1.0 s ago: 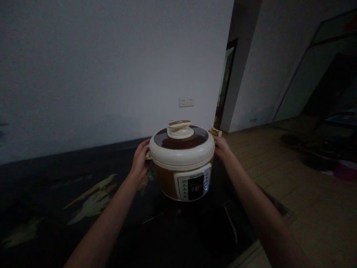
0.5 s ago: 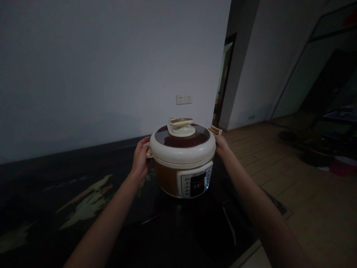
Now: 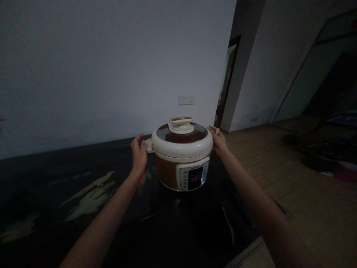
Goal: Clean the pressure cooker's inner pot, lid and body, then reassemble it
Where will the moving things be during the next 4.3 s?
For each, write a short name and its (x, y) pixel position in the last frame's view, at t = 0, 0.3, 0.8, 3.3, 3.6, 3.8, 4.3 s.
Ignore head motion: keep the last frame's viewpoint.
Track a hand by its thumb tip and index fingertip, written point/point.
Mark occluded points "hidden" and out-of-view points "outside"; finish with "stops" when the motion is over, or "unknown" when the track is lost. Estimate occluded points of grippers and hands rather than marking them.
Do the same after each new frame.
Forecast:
left hand: (143, 142)/(144, 136) (189, 232)/(201, 225) (198, 240)/(205, 218) unknown
right hand: (210, 129)/(211, 128) (222, 180)/(219, 174) (211, 211)/(205, 199) unknown

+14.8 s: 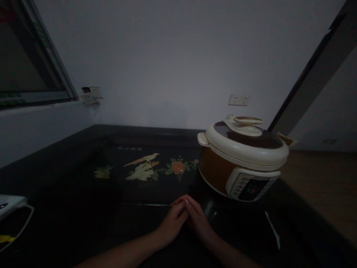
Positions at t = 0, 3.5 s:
right hand: (184, 199)/(177, 208) outside

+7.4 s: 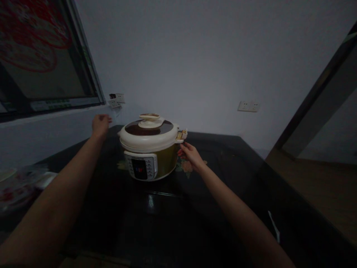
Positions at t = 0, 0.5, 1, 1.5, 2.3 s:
black cloth with white edge: (257, 226) (256, 227) (236, 229) (156, 218) (131, 209)
left hand: (108, 116)/(110, 114) (185, 210)/(193, 215) (197, 225)/(204, 219) (161, 206)/(164, 206) (142, 209)/(149, 195)
right hand: (179, 145)/(178, 145) (262, 211)/(258, 203) (240, 212)/(238, 210) (206, 211)/(202, 204) (213, 216)/(209, 215)

